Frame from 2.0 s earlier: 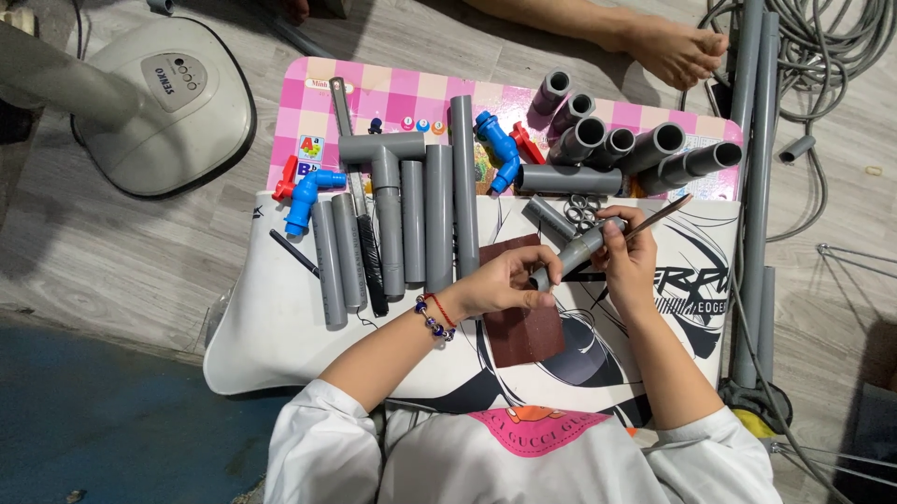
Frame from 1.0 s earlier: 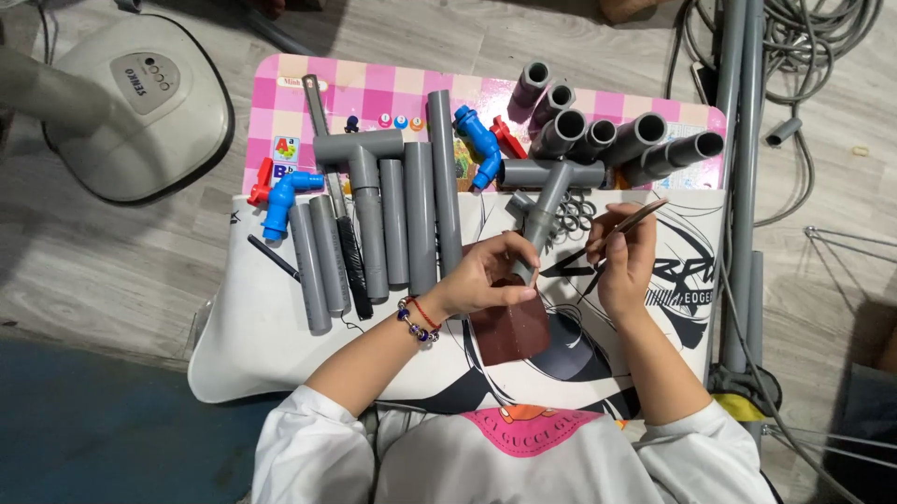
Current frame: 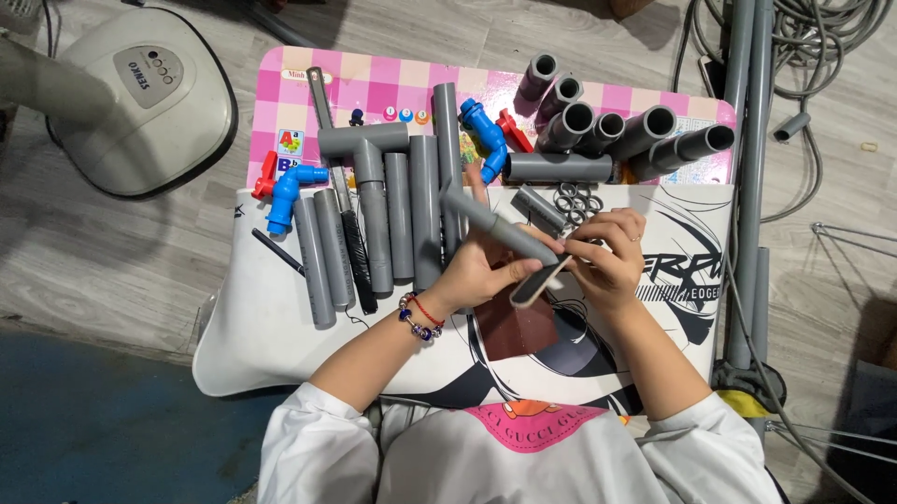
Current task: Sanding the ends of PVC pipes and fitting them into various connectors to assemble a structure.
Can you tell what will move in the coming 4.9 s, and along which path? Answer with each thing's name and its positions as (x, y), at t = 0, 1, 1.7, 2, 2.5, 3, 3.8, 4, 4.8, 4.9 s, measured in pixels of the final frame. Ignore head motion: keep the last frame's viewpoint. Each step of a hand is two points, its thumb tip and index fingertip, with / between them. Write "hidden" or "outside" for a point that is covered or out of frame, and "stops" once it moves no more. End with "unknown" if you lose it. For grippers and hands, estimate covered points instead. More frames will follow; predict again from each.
gray PVC pipe with coupling: (500, 228) (501, 244) (496, 245) (496, 245) (494, 247) (500, 219) (535, 215) (538, 217) (536, 216) (531, 213)
black sanding file: (551, 270) (555, 284) (566, 269) (566, 269) (568, 280) (622, 243) (580, 268) (579, 271) (578, 270) (560, 276)
left hand: (537, 259)/(473, 167) (541, 280)/(538, 256) (539, 276)/(533, 253) (539, 276)/(532, 253) (538, 276)/(530, 251) (535, 253)/(519, 186) (538, 262)/(533, 196) (538, 264)/(538, 200) (541, 263)/(539, 194) (542, 258)/(537, 191)
right hand: (554, 254)/(558, 241) (556, 275)/(561, 256) (567, 262)/(575, 243) (566, 262)/(574, 244) (572, 264)/(580, 248) (623, 228)/(629, 225) (575, 261)/(577, 263) (586, 256)/(582, 263) (587, 245)/(583, 255) (575, 252)/(572, 260)

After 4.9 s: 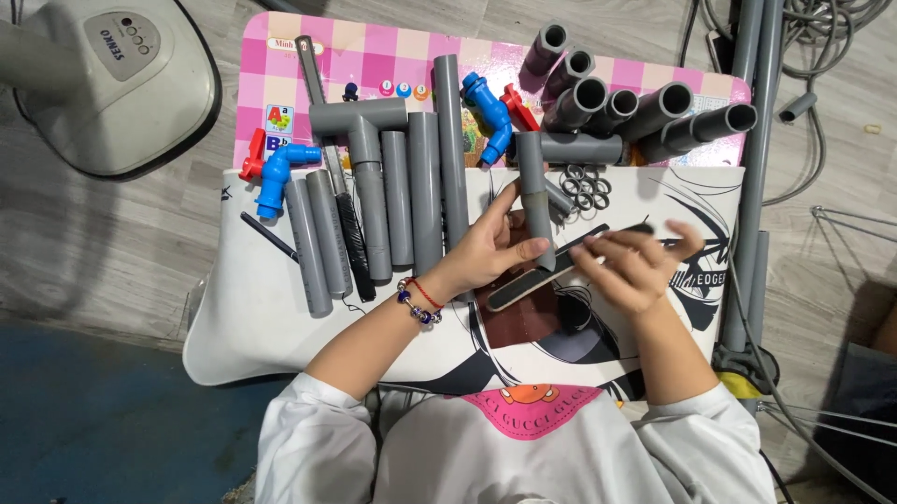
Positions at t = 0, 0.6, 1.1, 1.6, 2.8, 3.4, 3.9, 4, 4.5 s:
gray PVC pipe with coupling: (534, 199) (508, 185) (516, 197) (506, 181) (536, 197) (515, 191) (520, 192) (509, 185) (541, 200)
black sanding file: (563, 266) (627, 258) (566, 264) (693, 199) (559, 266) (581, 247) (563, 259) (678, 225) (596, 254)
left hand: (545, 246)/(541, 175) (530, 231)/(522, 152) (540, 240)/(532, 163) (526, 234)/(512, 155) (543, 239)/(534, 176) (537, 235)/(532, 165) (537, 231)/(534, 162) (532, 228)/(529, 158) (539, 254)/(536, 183)
right hand: (581, 241)/(577, 249) (632, 239)/(631, 247) (588, 229)/(580, 250) (678, 201)/(675, 211) (581, 245)/(570, 248) (600, 222)/(594, 241) (593, 229)/(599, 243) (666, 207)/(675, 212) (607, 231)/(608, 237)

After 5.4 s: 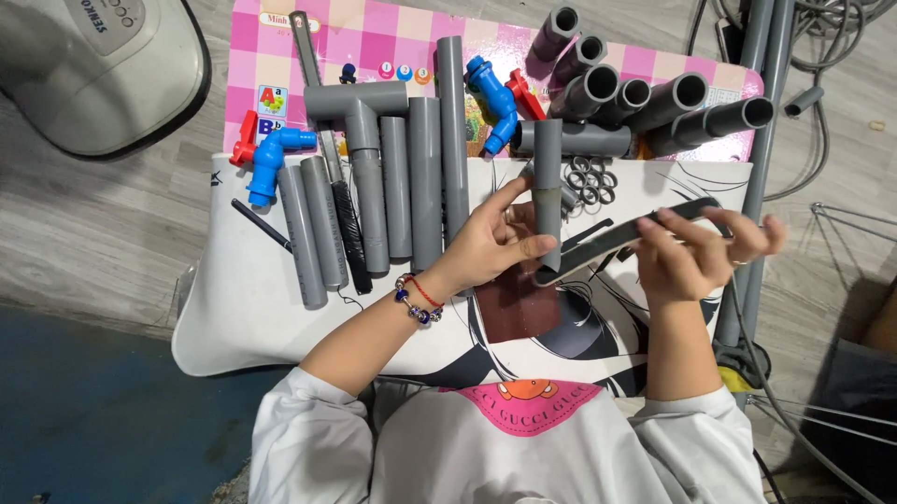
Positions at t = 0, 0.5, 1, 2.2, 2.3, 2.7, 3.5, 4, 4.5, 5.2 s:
gray PVC pipe with coupling: (548, 193) (555, 194) (547, 190) (529, 169) (527, 169) (541, 198) (524, 182) (531, 187) (538, 196) (527, 175)
black sanding file: (624, 239) (566, 272) (799, 202) (595, 315) (553, 304) (540, 270) (595, 242) (573, 247) (543, 270) (631, 256)
left hand: (546, 246)/(544, 178) (550, 248)/(548, 182) (544, 248)/(547, 181) (534, 214)/(528, 149) (535, 216)/(528, 151) (546, 236)/(536, 168) (538, 226)/(529, 166) (551, 236)/(540, 167) (555, 240)/(542, 167) (538, 234)/(526, 163)
right hand: (613, 233)/(626, 230) (578, 247)/(577, 254) (762, 200)/(766, 222) (594, 311)/(591, 298) (573, 300)/(571, 284) (577, 247)/(570, 256) (612, 234)/(604, 236) (574, 247)/(597, 246) (561, 269)/(583, 258) (661, 219)/(668, 238)

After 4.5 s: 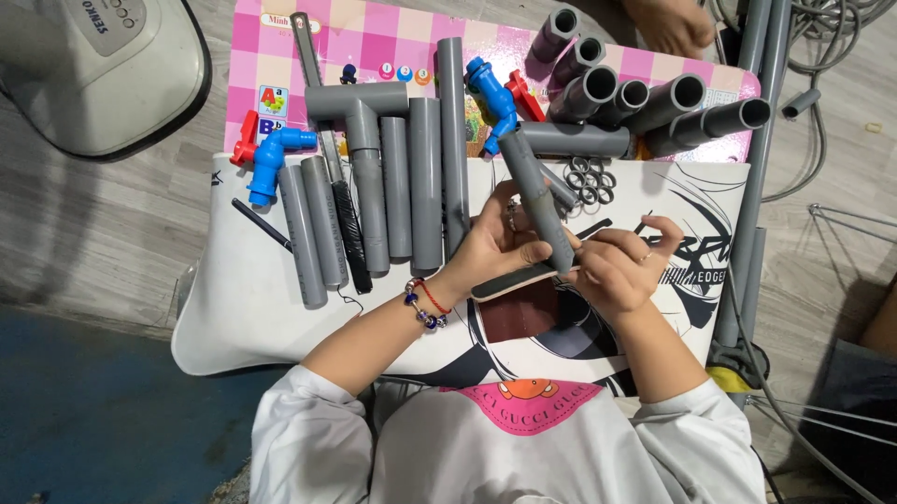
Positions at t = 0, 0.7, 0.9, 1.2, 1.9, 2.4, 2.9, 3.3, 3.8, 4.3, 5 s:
gray PVC pipe with coupling: (537, 199) (526, 177) (549, 193) (555, 197) (556, 202) (551, 199) (553, 200) (552, 199) (558, 205) (552, 198) (527, 173)
black sanding file: (542, 272) (630, 258) (559, 267) (556, 276) (586, 262) (584, 261) (568, 272) (577, 267) (608, 250) (586, 262) (535, 300)
left hand: (554, 242)/(541, 169) (537, 236)/(525, 166) (546, 246)/(542, 178) (550, 250)/(546, 185) (551, 250)/(544, 190) (552, 248)/(543, 187) (551, 257)/(549, 189) (551, 254)/(547, 190) (552, 255)/(548, 191) (552, 245)/(543, 186) (530, 208)/(530, 163)
right hand: (560, 271)/(582, 260) (659, 221)/(667, 241) (590, 242)/(595, 249) (578, 256)/(587, 249) (605, 236)/(611, 241) (594, 236)/(596, 242) (585, 248)/(592, 244) (592, 245)/(596, 253) (619, 238)/(620, 243) (591, 247)/(586, 256) (537, 270)/(537, 277)

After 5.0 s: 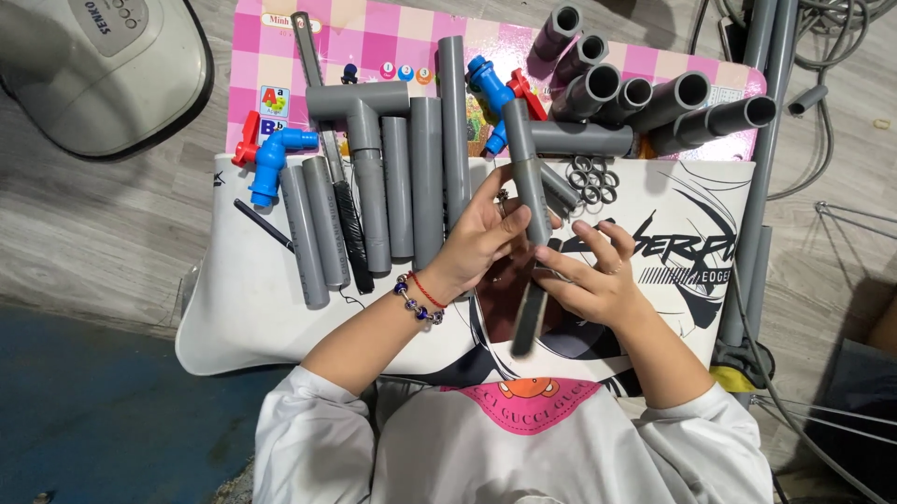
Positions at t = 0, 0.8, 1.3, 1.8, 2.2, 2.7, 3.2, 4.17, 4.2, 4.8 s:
gray PVC pipe with coupling: (527, 171) (545, 186) (553, 190) (552, 191) (539, 170) (540, 173) (551, 180) (548, 182) (550, 182) (515, 175)
black sanding file: (535, 298) (569, 249) (584, 251) (587, 253) (578, 247) (567, 238) (573, 253) (553, 263) (552, 263) (575, 239)
left hand: (530, 206)/(530, 160) (544, 234)/(537, 164) (549, 248)/(549, 180) (546, 247)/(548, 181) (532, 217)/(536, 161) (522, 220)/(532, 167) (530, 229)/(541, 178) (527, 231)/(541, 177) (525, 228)/(539, 175) (531, 221)/(534, 162)
right hand: (537, 269)/(537, 276) (587, 242)/(567, 241) (592, 231)/(591, 241) (602, 227)/(595, 237) (710, 233)/(735, 243) (573, 239)/(557, 245) (577, 238)/(569, 246) (554, 250)/(550, 258) (570, 239)/(569, 243) (583, 225)/(578, 227)

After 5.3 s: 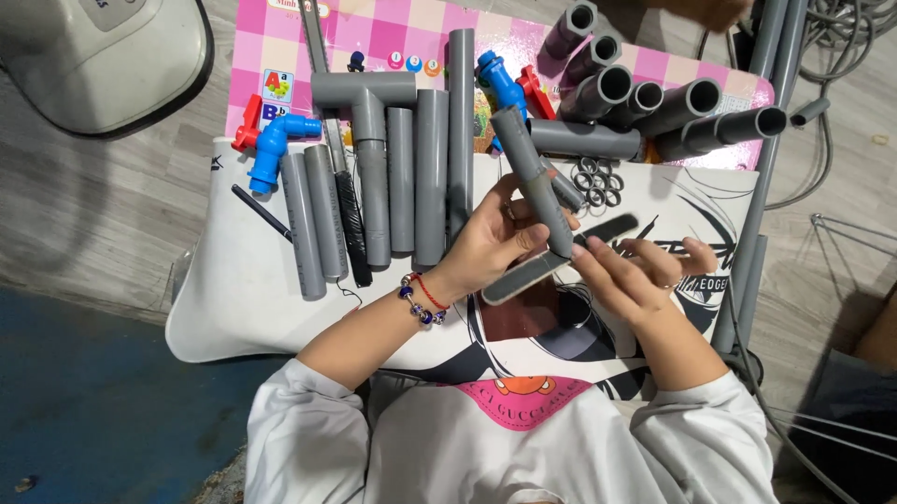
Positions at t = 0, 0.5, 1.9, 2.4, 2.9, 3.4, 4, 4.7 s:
black sanding file: (561, 260) (610, 224) (562, 267) (598, 229) (575, 253) (566, 264) (574, 250) (716, 195)
left hand: (546, 234)/(549, 173) (550, 241)/(551, 177) (552, 229)/(547, 168) (560, 235)/(556, 177) (565, 239)/(561, 178) (561, 233)/(554, 176) (555, 229)/(545, 171) (542, 218)/(530, 161)
right hand: (585, 235)/(577, 241) (616, 216)/(621, 215) (604, 222)/(591, 242) (606, 210)/(607, 214) (586, 239)/(590, 237) (591, 240)/(591, 246) (606, 223)/(601, 233) (713, 184)/(714, 201)

